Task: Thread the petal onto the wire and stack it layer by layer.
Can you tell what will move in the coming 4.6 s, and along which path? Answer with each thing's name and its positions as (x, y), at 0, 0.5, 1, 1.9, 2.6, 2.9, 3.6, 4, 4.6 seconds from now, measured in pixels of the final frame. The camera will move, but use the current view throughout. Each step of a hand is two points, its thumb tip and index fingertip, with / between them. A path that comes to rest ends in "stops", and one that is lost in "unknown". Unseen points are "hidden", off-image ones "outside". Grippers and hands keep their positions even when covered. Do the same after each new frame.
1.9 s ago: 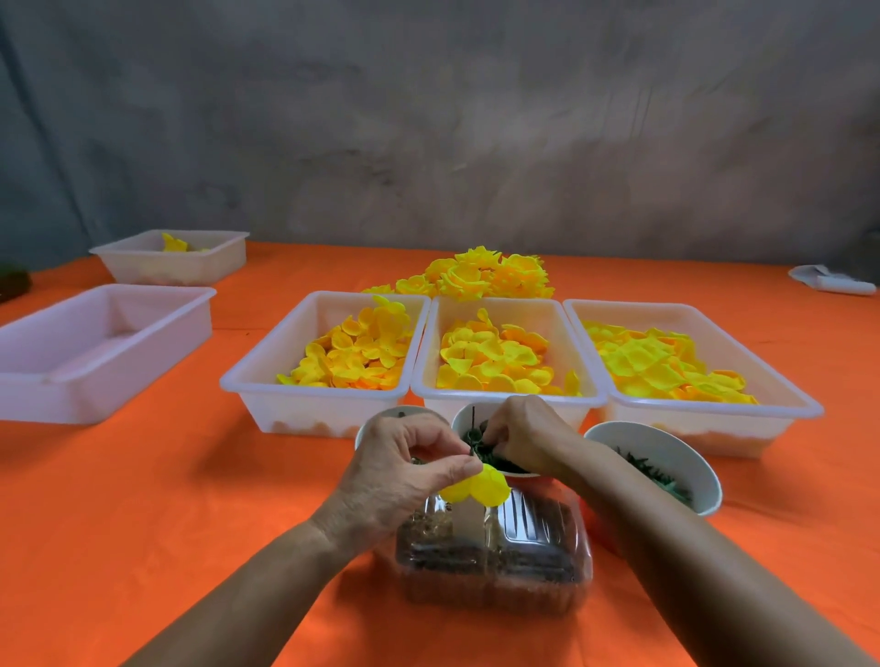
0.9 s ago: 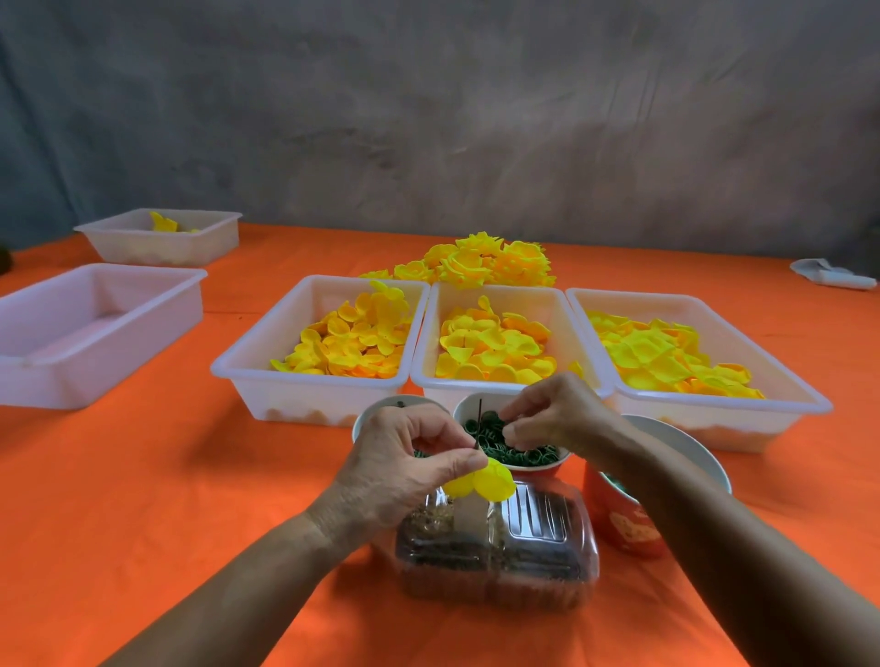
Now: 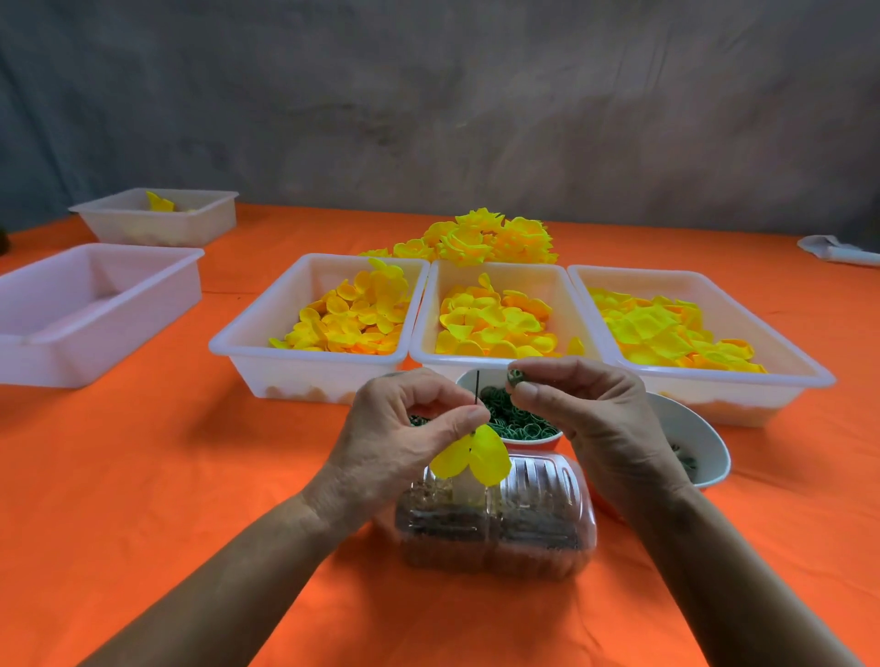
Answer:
small green plastic ring spacer: (516, 377) (493, 361) (474, 371) (471, 384) (471, 411) (469, 420) (471, 426) (472, 426) (473, 437)
left hand: (495, 412)/(483, 412) (489, 389)/(489, 375) (491, 393)/(483, 382) (486, 399)/(465, 378) (462, 399)/(464, 397) (467, 411)/(464, 405) (468, 418)/(465, 411) (466, 420)/(469, 413) (469, 424)/(473, 425)
right hand: (524, 397)/(515, 372) (501, 383)/(494, 353) (482, 391)/(483, 361) (477, 401)/(478, 377) (467, 429)/(460, 401) (465, 432)/(463, 416) (472, 430)/(464, 414) (470, 428)/(467, 419) (461, 435)/(469, 430)

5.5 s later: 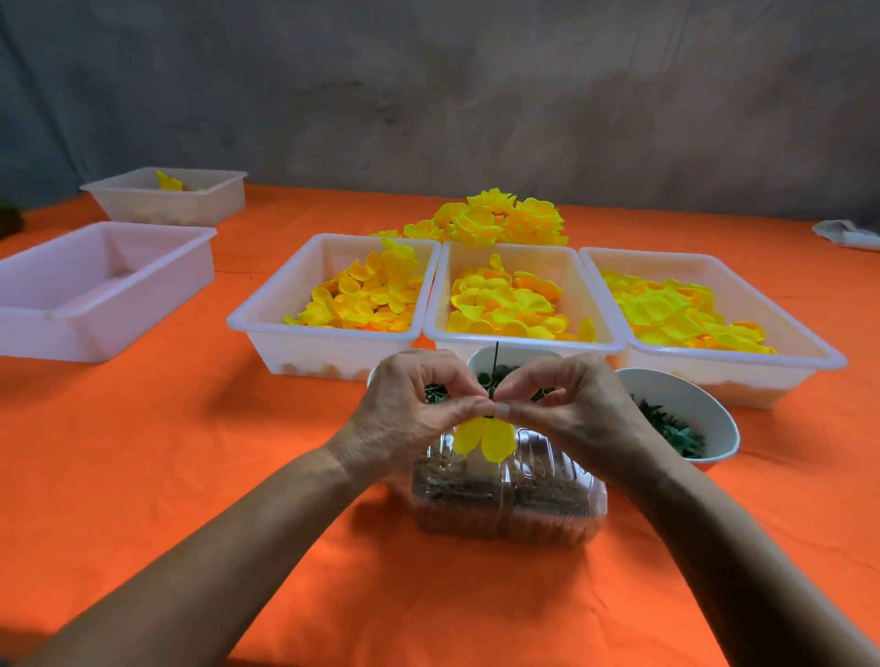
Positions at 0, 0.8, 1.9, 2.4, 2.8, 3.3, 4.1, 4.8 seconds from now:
yellow fabric petal layer: hidden hidden hidden hidden hidden (535, 275) (523, 271) (512, 295)
left hand: (494, 401)/(484, 400) (499, 411)/(491, 407) (508, 401)/(493, 405) (510, 400)/(494, 406) (509, 401)/(495, 406) (513, 399)/(499, 405) (504, 411)/(501, 408) (516, 279)/(509, 274)
right hand: (479, 406)/(490, 404) (537, 311)/(535, 306) (490, 328)/(515, 335) (501, 308)/(507, 312) (518, 305)/(517, 329) (533, 278)/(546, 273) (541, 275)/(535, 279) (519, 305)/(498, 315)

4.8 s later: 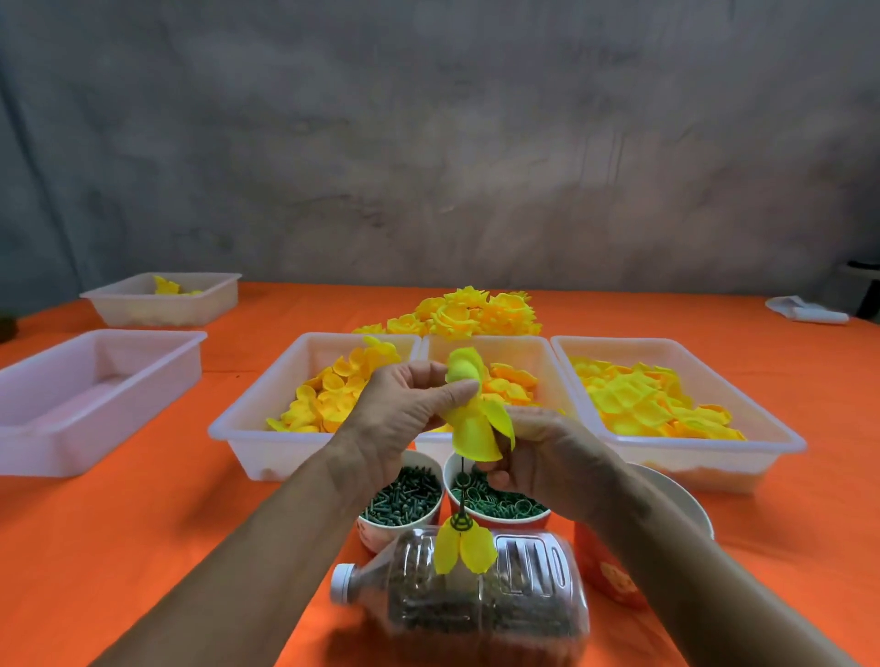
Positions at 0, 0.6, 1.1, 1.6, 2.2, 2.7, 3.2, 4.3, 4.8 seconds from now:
yellow fabric petal layer: (476, 406) (468, 388) (467, 405) (461, 425) (464, 423) (459, 444) (462, 457) (460, 488) (461, 502)
left hand: (479, 390)/(473, 385) (467, 368)/(476, 374) (465, 393)/(467, 387) (457, 435)/(465, 423) (461, 419)/(445, 406) (459, 444)/(448, 433) (461, 456)/(458, 441) (453, 484)/(453, 469) (454, 497)/(450, 477)
right hand: (482, 416)/(463, 427) (473, 397)/(461, 381) (477, 410)/(446, 384) (470, 432)/(456, 406) (471, 425)/(448, 408) (462, 458)/(440, 432) (463, 472)/(446, 446) (465, 499)/(451, 467) (465, 504)/(455, 481)

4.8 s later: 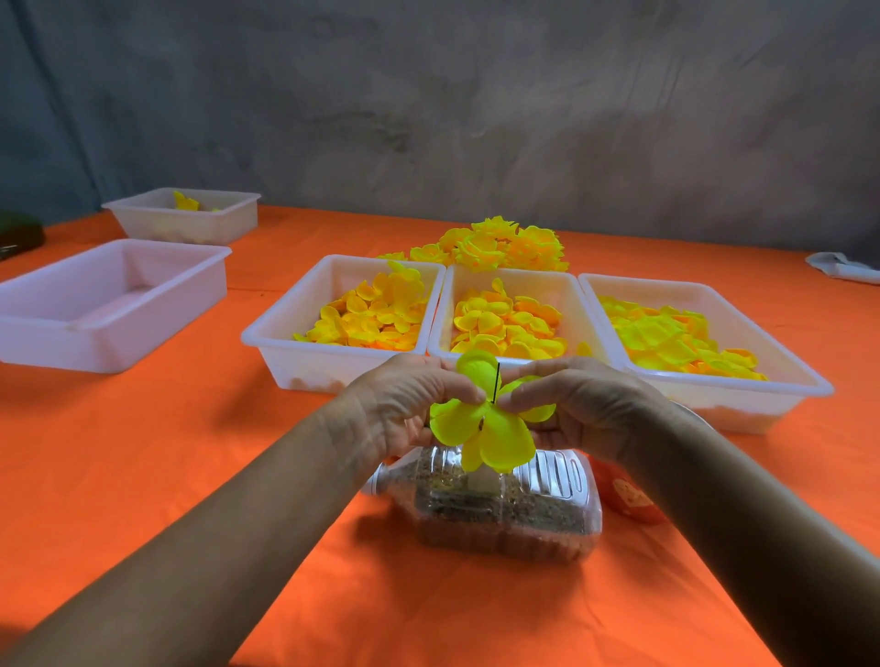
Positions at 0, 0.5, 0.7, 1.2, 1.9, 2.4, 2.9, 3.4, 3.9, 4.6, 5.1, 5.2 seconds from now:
yellow fabric petal layer: (490, 410) (489, 420) (491, 422) (490, 429) (490, 437) (495, 438) (491, 450) stops
yellow fabric petal layer: hidden hidden hidden hidden hidden hidden hidden hidden hidden (488, 319) (502, 334) (498, 336)
left hand: (483, 406)/(480, 387) (481, 415)/(482, 395) (482, 417)/(484, 397) (483, 425)/(482, 408) (482, 423)/(469, 391) (512, 423)/(506, 408) (512, 431)/(507, 419) stops
right hand: (494, 412)/(485, 391) (491, 420)/(489, 405) (492, 422)/(492, 407) (492, 435)/(491, 418) (488, 432)/(498, 421) (498, 429)/(509, 402) (535, 336)/(538, 325) (541, 360)/(542, 353) (471, 333)/(484, 359) (526, 315)/(520, 312) (520, 328)/(524, 332) (518, 333)/(524, 335)

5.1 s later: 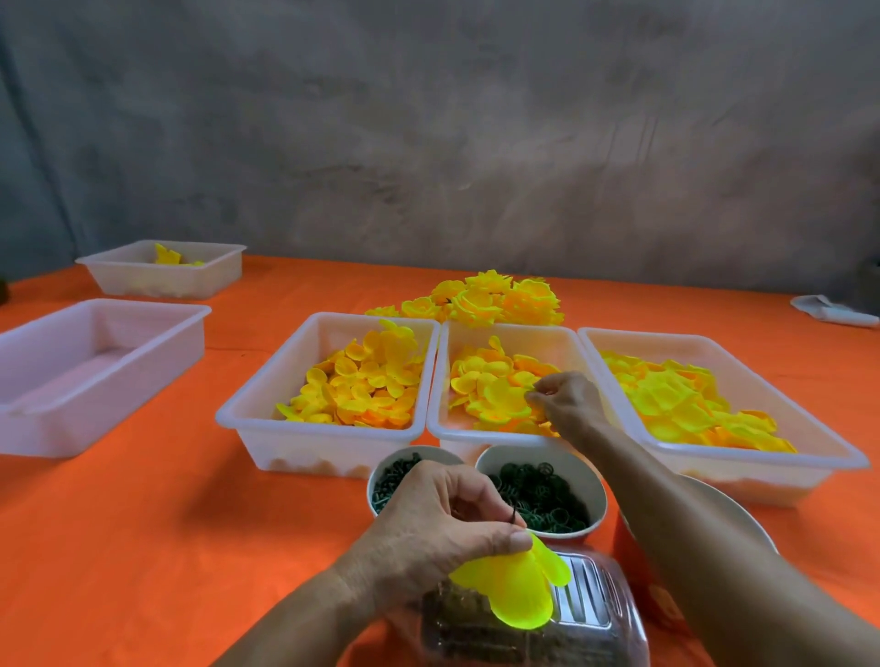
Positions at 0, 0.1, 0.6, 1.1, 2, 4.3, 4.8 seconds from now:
yellow fabric petal layer: (514, 575) (514, 576) (511, 577) (512, 577) (523, 583) (517, 604) (517, 604)
yellow fabric petal layer: (505, 400) (501, 403) (497, 406) (512, 395) (551, 375) (515, 449) (511, 451)
left hand: (543, 545)/(526, 532) (542, 546)/(526, 535) (538, 544)/(527, 536) (540, 545)/(527, 537) (534, 550)/(528, 537) (513, 450)/(514, 439) (516, 453)/(521, 452)
right hand: (524, 394)/(529, 398) (522, 399)/(530, 402) (534, 413)/(508, 414) (516, 398)/(535, 396) (548, 378)/(558, 364) (529, 474)/(501, 436) (507, 464)/(505, 444)

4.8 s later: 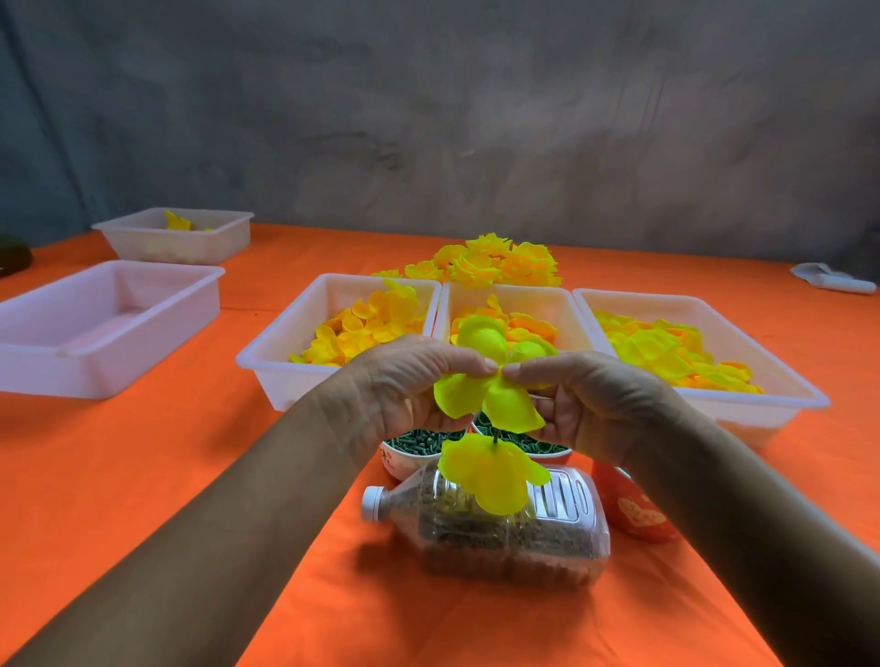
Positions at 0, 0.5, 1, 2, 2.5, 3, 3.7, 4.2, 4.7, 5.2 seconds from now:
yellow fabric petal layer: (495, 373) (498, 372) (498, 387) (497, 402) (497, 416) (500, 419) (496, 436) (497, 443) stops
left hand: (499, 373)/(504, 374) (501, 374)/(505, 374) (501, 392)/(502, 382) (496, 402)/(497, 391) (488, 415)/(491, 396) (487, 425)/(485, 394) (490, 432)/(488, 397) (487, 439)/(490, 408) (489, 439)/(490, 405) (483, 443)/(492, 414)
right hand: (492, 382)/(491, 368) (507, 384)/(489, 367) (492, 395)/(483, 375) (496, 410)/(497, 387) (492, 427)/(497, 397) (495, 414)/(503, 393) (492, 432)/(490, 414) (494, 444)/(501, 428) (495, 447)/(501, 426) (491, 454)/(497, 437)

